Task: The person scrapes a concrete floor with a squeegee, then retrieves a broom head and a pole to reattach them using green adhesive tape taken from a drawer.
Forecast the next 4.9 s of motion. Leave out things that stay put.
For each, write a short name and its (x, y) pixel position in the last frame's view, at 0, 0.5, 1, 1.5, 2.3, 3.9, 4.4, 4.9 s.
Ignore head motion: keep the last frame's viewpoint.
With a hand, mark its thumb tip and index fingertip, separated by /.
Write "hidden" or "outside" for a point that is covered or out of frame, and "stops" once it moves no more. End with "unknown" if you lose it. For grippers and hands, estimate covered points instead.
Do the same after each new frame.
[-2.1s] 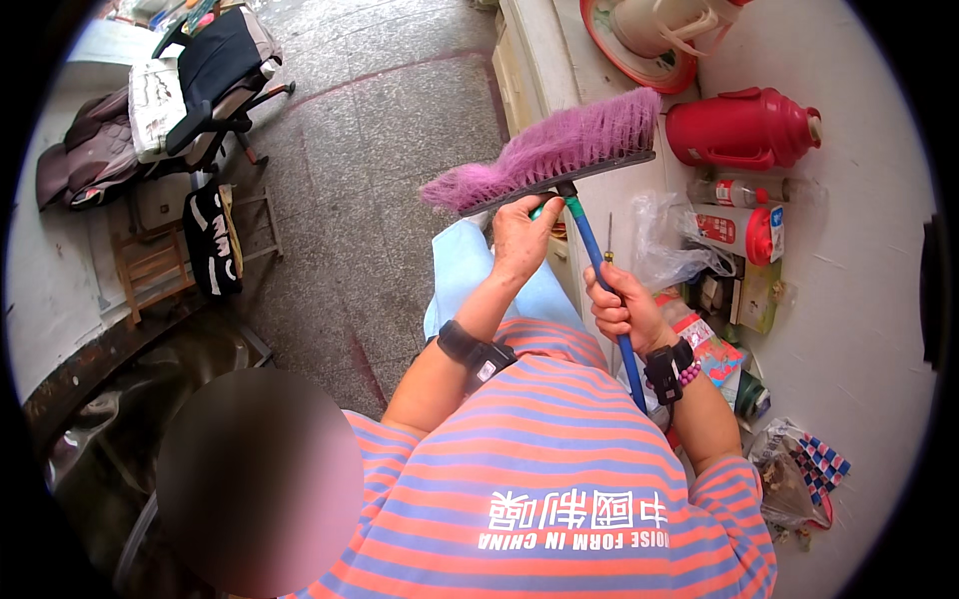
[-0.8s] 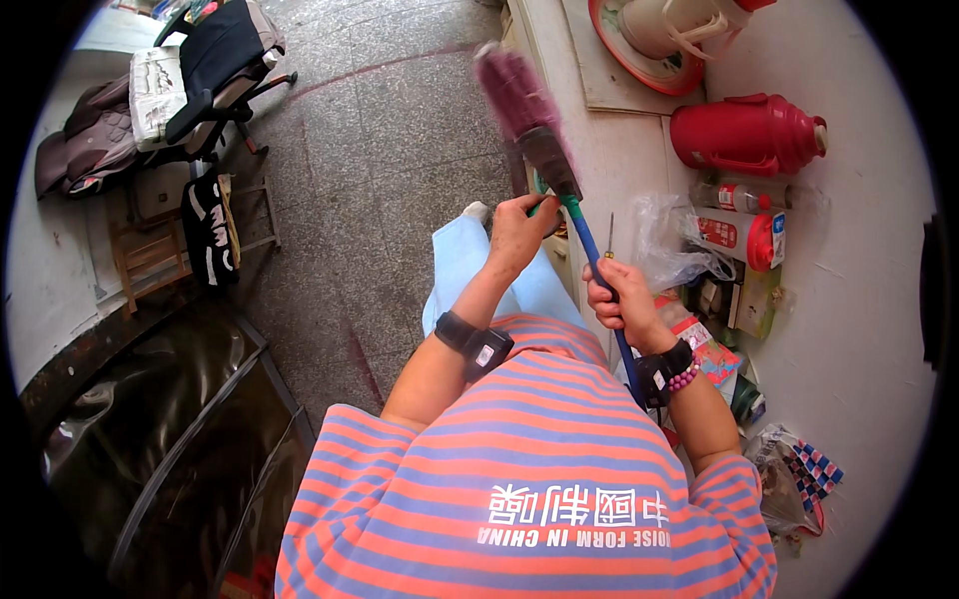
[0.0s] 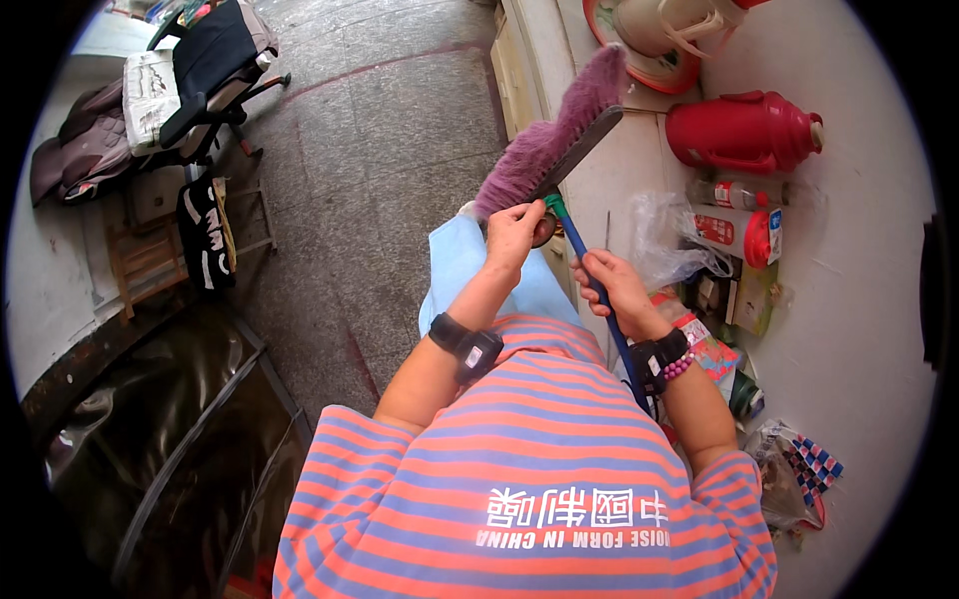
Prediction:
purple-bristled broom with blue handle: (551, 195) (560, 186) (562, 191) (554, 192) (568, 195) (547, 179) (542, 179) (533, 177)
roll of green tape: (542, 228) (537, 215) (557, 228) (546, 220) (558, 228) (534, 203) (518, 201) (523, 204)
left hand: (542, 202)/(546, 222) (551, 201)/(552, 193) (552, 200)/(556, 211) (539, 200)/(544, 212) (556, 200)/(569, 208) (531, 185)/(542, 181) (528, 186)/(540, 189) (523, 183)/(535, 176)
right hand: (588, 253)/(577, 264) (592, 251)/(578, 266) (607, 251)/(587, 273) (592, 253)/(586, 259) (606, 259)/(598, 278) (587, 256)/(580, 263) (594, 260)/(578, 279) (581, 260)/(575, 260)

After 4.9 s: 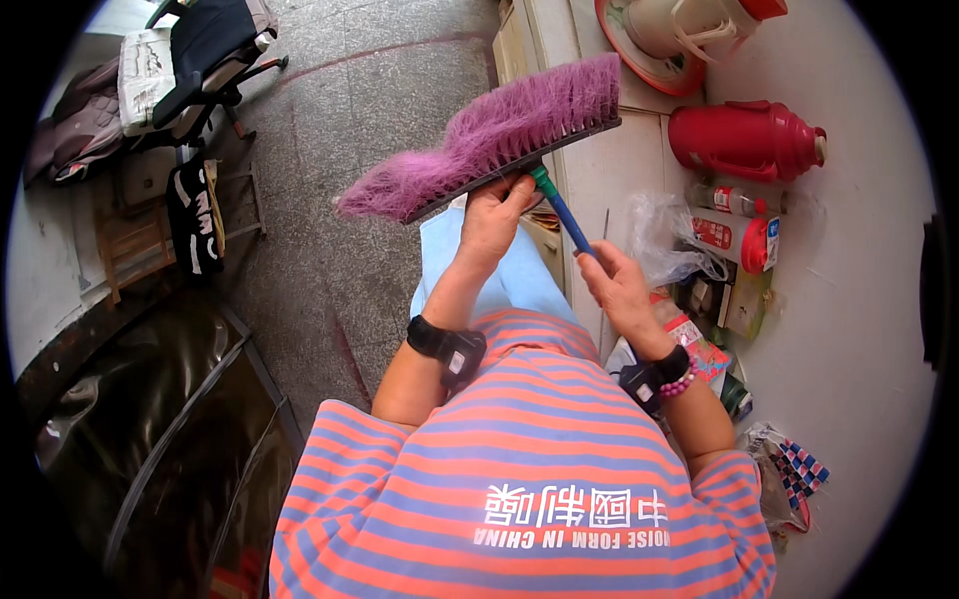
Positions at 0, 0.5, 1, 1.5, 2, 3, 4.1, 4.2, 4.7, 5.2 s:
purple-bristled broom with blue handle: (536, 171) (539, 165) (533, 156) (515, 142) (495, 141) (495, 130) (484, 127) (479, 127) (488, 127) (490, 131)
roll of green tape: (526, 198) (529, 194) (527, 195) (518, 176) (497, 170) (501, 173) (488, 168) (488, 168) (493, 167) (491, 175)
left hand: (527, 176)/(538, 170) (527, 177)/(539, 179) (527, 167)/(546, 170) (511, 147)/(533, 143) (492, 148)/(512, 144) (499, 146)/(520, 145) (488, 148)/(508, 141) (489, 145)/(504, 142) (495, 147)/(510, 141) (497, 155)/(507, 153)
right hand: (582, 257)/(575, 257) (596, 254)/(580, 274) (590, 245)/(567, 270) (595, 252)/(581, 282) (586, 255)/(582, 262) (594, 251)/(584, 289) (585, 254)/(574, 291) (583, 254)/(565, 287) (579, 243)/(568, 265) (572, 240)/(555, 254)

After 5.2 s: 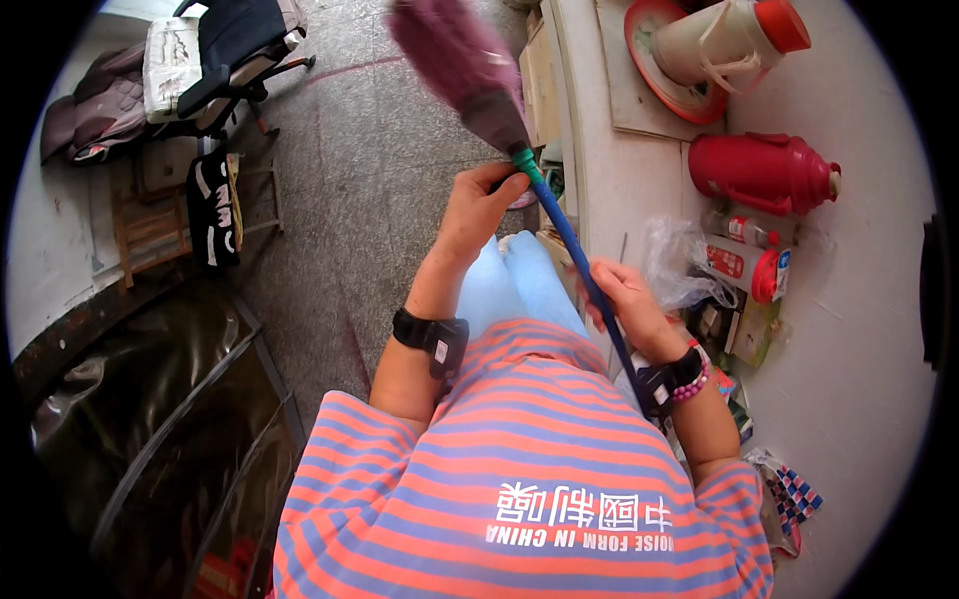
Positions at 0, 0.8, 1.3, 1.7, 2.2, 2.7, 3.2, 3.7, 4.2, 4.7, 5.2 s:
purple-bristled broom with blue handle: (520, 153) (572, 159) (660, 191) (659, 179) (664, 172) (662, 169) (688, 180) (709, 199) (676, 199) (652, 186) (682, 173)
roll of green tape: (518, 196) (529, 205) (558, 221) (559, 216) (557, 207) (560, 219) (551, 227) (541, 238) (543, 216) (558, 207) (563, 203)
left hand: (525, 177)/(535, 175) (540, 184)/(546, 185) (579, 218)/(574, 213) (578, 213)/(573, 209) (579, 204)/(576, 200) (563, 212)/(568, 209) (555, 220)/(569, 216) (548, 229)/(559, 227) (551, 215)/(550, 214) (567, 207)/(564, 205) (571, 204)/(565, 203)
right hand: (592, 264)/(575, 276) (588, 270)/(576, 287) (587, 209)/(576, 213) (593, 208)/(588, 205) (596, 206)/(589, 201) (601, 203)/(595, 205) (636, 208)/(630, 211) (664, 225)/(657, 225) (638, 212)/(631, 216) (631, 207)/(641, 197) (582, 209)/(578, 205)

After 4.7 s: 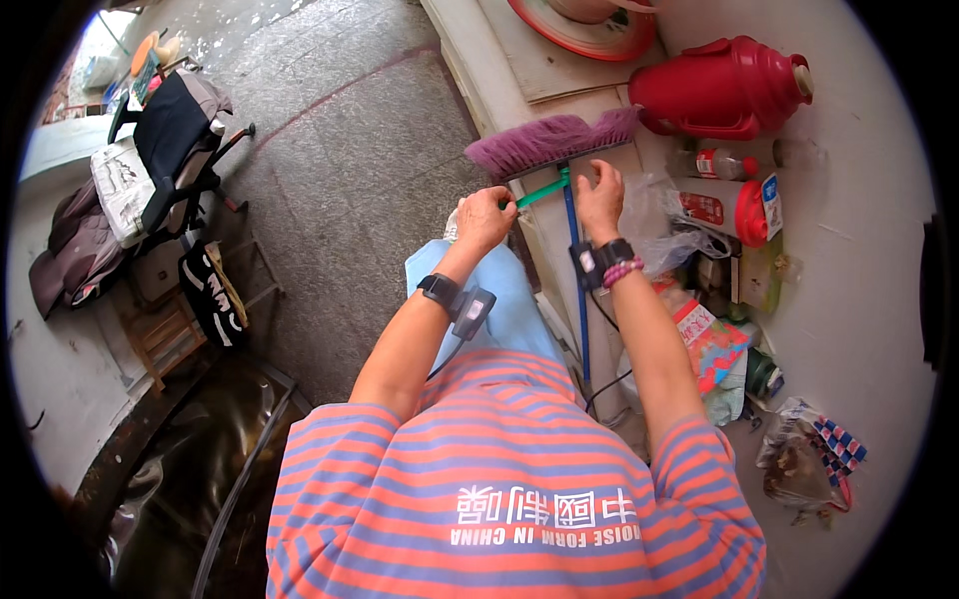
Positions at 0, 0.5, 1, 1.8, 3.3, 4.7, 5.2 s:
purple-bristled broom with blue handle: (563, 169) (567, 157) (567, 157) (567, 157) (501, 183) (299, 132) (304, 136)
roll of green tape: (502, 207) (504, 201) (473, 238) hidden (500, 94) stops
left hand: (511, 204)/(509, 201) (514, 199)/(508, 199) (475, 218)/(478, 223) (470, 130)/(467, 106) (425, 97)/(424, 84) (386, 120)/(395, 122) (395, 123)/(401, 127)
right hand: (584, 177)/(592, 163) (527, 200)/(523, 197) (546, 183)/(541, 172) (518, 222)/(509, 210) (529, 251)/(538, 245) (454, 192)/(465, 192) (461, 187)/(461, 195)

